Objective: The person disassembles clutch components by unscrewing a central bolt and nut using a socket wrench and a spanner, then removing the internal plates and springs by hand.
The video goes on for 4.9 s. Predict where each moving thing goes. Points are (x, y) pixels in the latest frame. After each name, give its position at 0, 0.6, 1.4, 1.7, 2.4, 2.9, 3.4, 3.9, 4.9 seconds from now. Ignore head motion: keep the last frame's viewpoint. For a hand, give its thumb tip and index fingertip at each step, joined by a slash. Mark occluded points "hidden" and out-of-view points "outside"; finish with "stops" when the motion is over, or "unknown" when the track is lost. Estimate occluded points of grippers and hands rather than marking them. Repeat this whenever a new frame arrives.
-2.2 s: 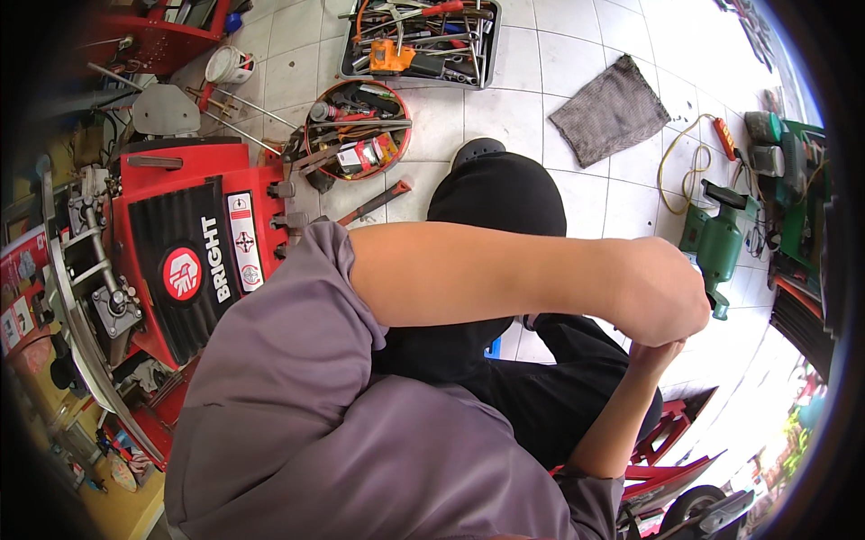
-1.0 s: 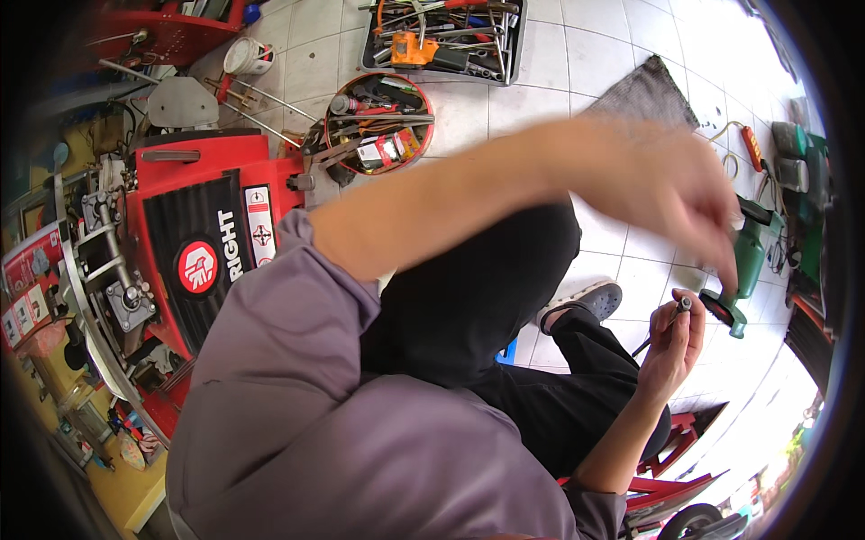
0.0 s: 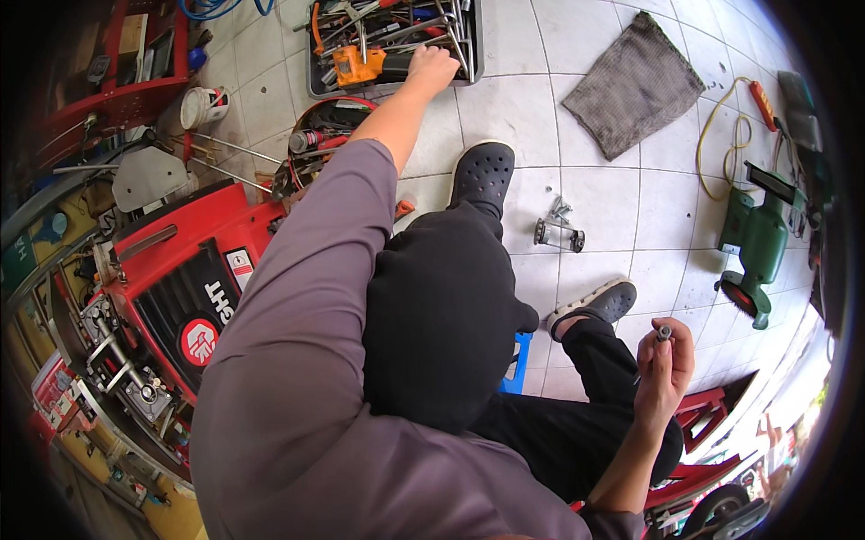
long steel bolt with nut: (658, 344) (660, 340) (659, 348) (652, 353) (676, 451) (681, 446) (679, 433) (677, 445) (642, 481)
combination spanner: hidden hidden (454, 53) (437, 35) (673, 432) (667, 458) (647, 416) (654, 418) (641, 440)
left hand: (445, 70)/(447, 71) (443, 67)/(441, 66) (456, 57)/(454, 45) (425, 36)/(420, 19) (652, 418)/(701, 429) (667, 455)/(711, 452) (621, 412)/(685, 388) (644, 439)/(618, 409) (634, 456)/(624, 425)
right hand: (664, 337)/(656, 323) (668, 334)/(658, 320) (667, 340)/(656, 326) (656, 352)/(650, 330) (665, 454)/(681, 455) (641, 459)/(682, 428) (655, 439)/(655, 426) (673, 458)/(650, 447) (657, 479)/(634, 486)

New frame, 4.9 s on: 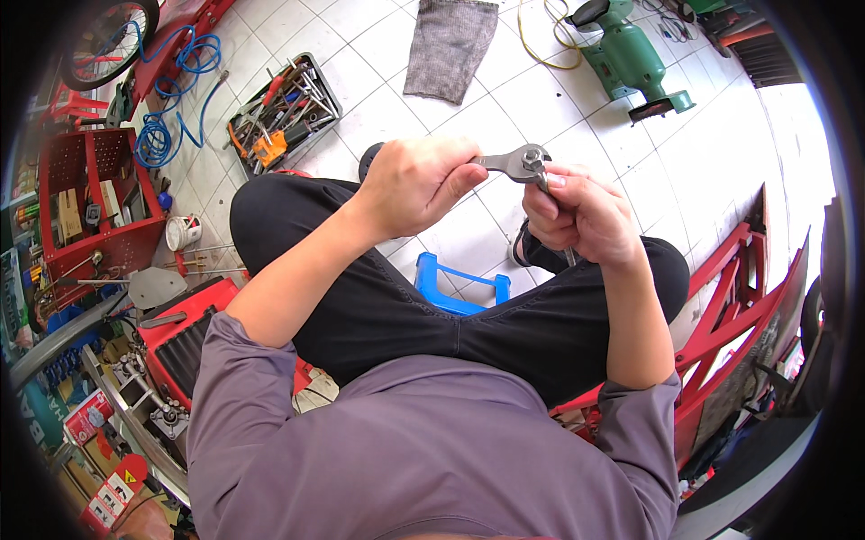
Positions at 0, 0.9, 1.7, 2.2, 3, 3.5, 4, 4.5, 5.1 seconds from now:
long steel bolt with nut: (546, 193) (536, 167) (525, 159) (525, 147) (457, 85) (436, 75) (491, 136) (472, 100) (471, 104)
combination spanner: (489, 162) (485, 158) (491, 166) (494, 170) (498, 174) (540, 138) (585, 130) (574, 116) (555, 125)
left hand: (487, 170)/(467, 169) (486, 171)/(464, 169) (522, 182)/(523, 132) (485, 123)/(493, 110) (443, 117)/(458, 124) (441, 92)/(477, 103) (478, 154)/(464, 128) (456, 118)/(451, 118) (460, 119)/(449, 115)
right hand: (552, 173)/(557, 213) (533, 175)/(523, 187) (531, 173)/(527, 158) (506, 168)/(524, 139) (504, 182)/(508, 177) (507, 151)/(494, 156) (552, 134)/(548, 149) (583, 134)/(575, 153) (562, 141)/(555, 173)

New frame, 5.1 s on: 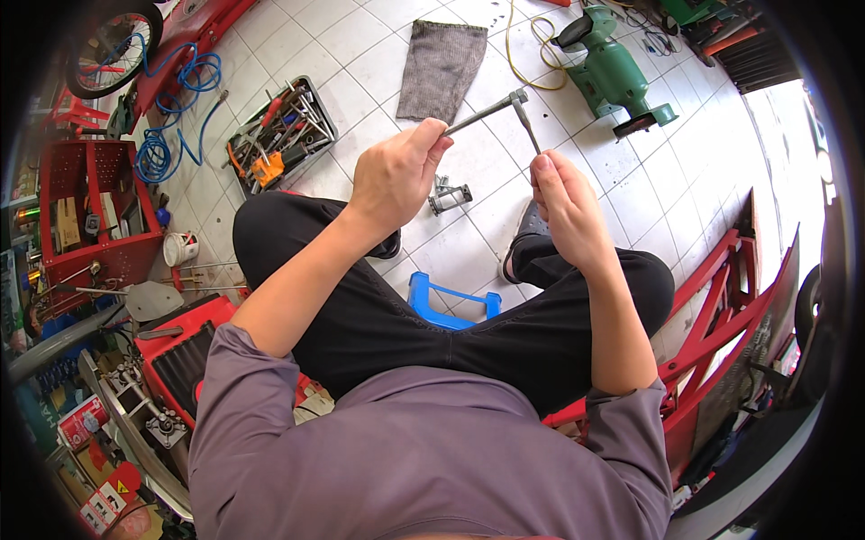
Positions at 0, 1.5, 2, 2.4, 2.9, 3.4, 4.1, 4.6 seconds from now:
long steel bolt with nut: (457, 127) (478, 176) (495, 172) (495, 164) (500, 172) (500, 166) (504, 172) (509, 176)
combination spanner: (535, 143) (552, 167) (559, 156) (552, 173) (557, 198) (556, 147) (565, 198) (563, 220)
left hand: (447, 141)/(438, 137) (462, 189)/(441, 217) (478, 186)/(476, 210) (480, 178)/(493, 178) (484, 191)/(491, 192) (478, 187)/(493, 181) (485, 192)/(498, 186) (495, 201)/(491, 185)
right hand: (541, 158)/(536, 189) (539, 171)/(563, 185) (551, 163)/(555, 164) (542, 164)/(527, 163) (555, 145)/(532, 155) (546, 152)/(542, 122) (557, 148)/(541, 137) (569, 140)/(548, 144)

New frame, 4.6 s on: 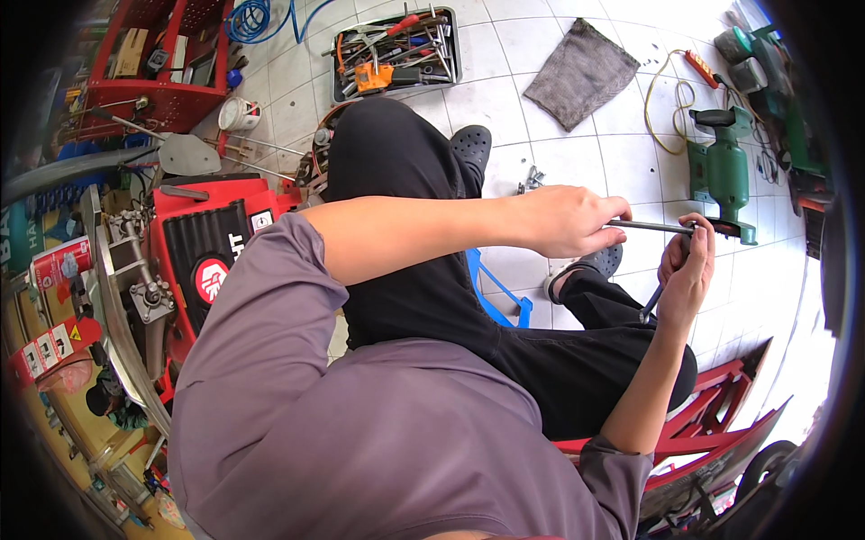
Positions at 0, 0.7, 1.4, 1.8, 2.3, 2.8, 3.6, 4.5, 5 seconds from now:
long steel bolt with nut: (641, 225) (640, 217) (639, 219) (639, 204) (631, 205) (640, 219) (670, 249) (705, 246) (733, 254)
combination spanner: (660, 289) (646, 281) (679, 257) (650, 292) (641, 271) (677, 242) (675, 290) (711, 271) (721, 290)
metal clutch housing with gear teeth: hidden hidden hidden hidden hidden hidden (563, 207) (535, 200) (639, 201)
left hand: (623, 241)/(619, 222) (631, 233)/(602, 222) (629, 232)/(598, 218) (617, 206)/(622, 190) (623, 212)/(592, 212) (627, 219)/(601, 223) (597, 149)/(602, 161) (533, 213)/(540, 188) (634, 234)/(646, 193)
right hand: (701, 228)/(682, 219) (663, 236)/(670, 208) (667, 238)/(673, 219) (684, 220)/(666, 211) (652, 218)/(654, 194) (667, 233)/(677, 205) (740, 242)/(729, 229) (756, 253)/(747, 235) (786, 288)/(780, 273)

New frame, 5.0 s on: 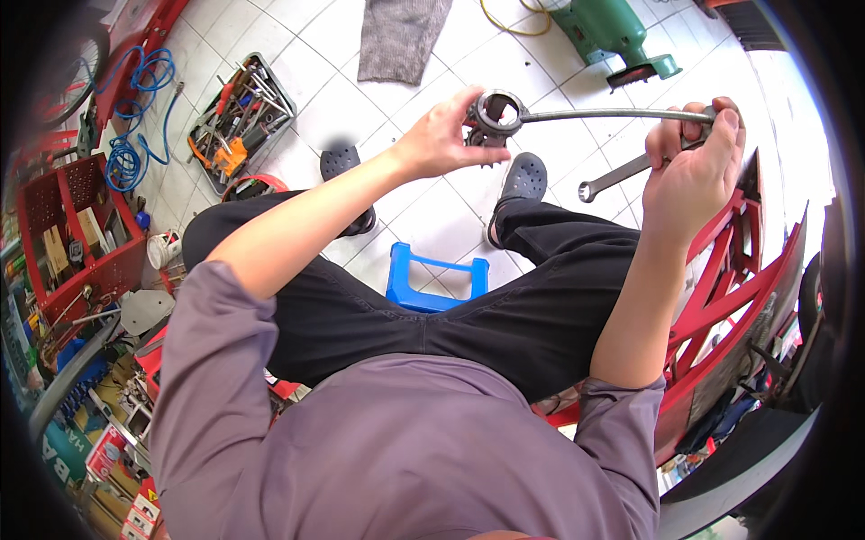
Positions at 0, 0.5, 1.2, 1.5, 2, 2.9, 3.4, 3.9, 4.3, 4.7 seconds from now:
long steel bolt with nut: (622, 113) (591, 125) (554, 105) (540, 74) (546, 88) (553, 166) (507, 214) (494, 227) (489, 205) (494, 173)
combination spanner: (630, 169) (603, 184) (603, 204) (591, 188) (594, 196) (577, 204) (567, 200) (587, 212) (576, 199) (567, 187)
metal clutch housing with gear teeth: (493, 119) (444, 154) (409, 139) (409, 134) (402, 129) (437, 148) (434, 162) (436, 164) (426, 160) (417, 199)
left hand: (503, 159)/(494, 106) (472, 209)/(455, 130) (426, 154)/(411, 102) (426, 156)/(411, 95) (430, 169)/(416, 117) (457, 188)/(443, 133) (455, 201)/(449, 139) (457, 200)/(448, 133) (456, 184)/(439, 129) (428, 137)/(445, 131)
right hand: (728, 115)/(708, 97) (721, 125)/(699, 107) (662, 88)/(636, 89) (660, 91)/(634, 83) (659, 92)/(633, 88) (671, 198)/(661, 169) (508, 298)/(555, 272) (489, 287)/(541, 292) (475, 246)/(526, 237) (528, 160)/(550, 148)

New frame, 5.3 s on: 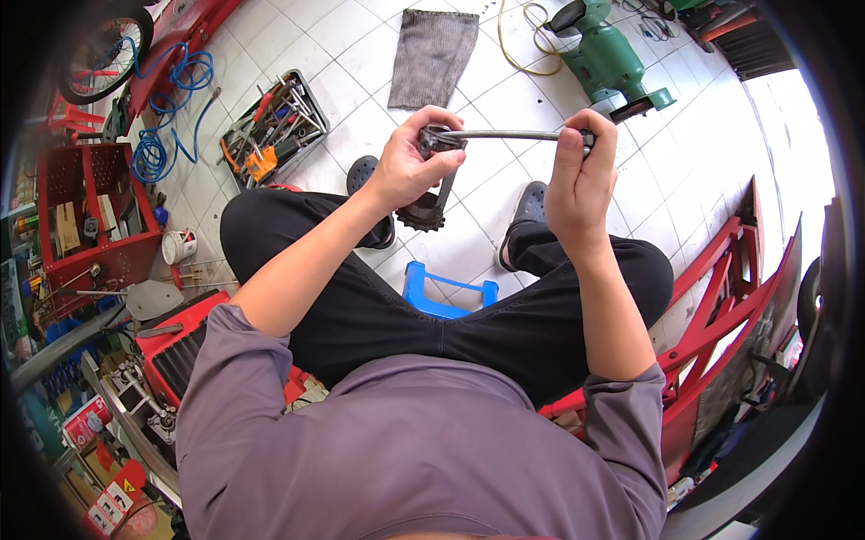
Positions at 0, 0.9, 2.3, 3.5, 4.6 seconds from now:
long steel bolt with nut: (514, 134) (525, 131) (536, 151) (517, 140) (536, 139)
combination spanner: (587, 140) (589, 136) hidden (564, 209) (572, 195)
left hand: (464, 157)/(460, 132) (458, 160)/(459, 130) (459, 180)/(459, 142) (471, 164)/(468, 133) (472, 180)/(469, 112)
right hand: (561, 130)/(571, 121) (573, 146)/(573, 108) (581, 146)/(583, 142) (572, 128)/(567, 132) (616, 124)/(603, 120)

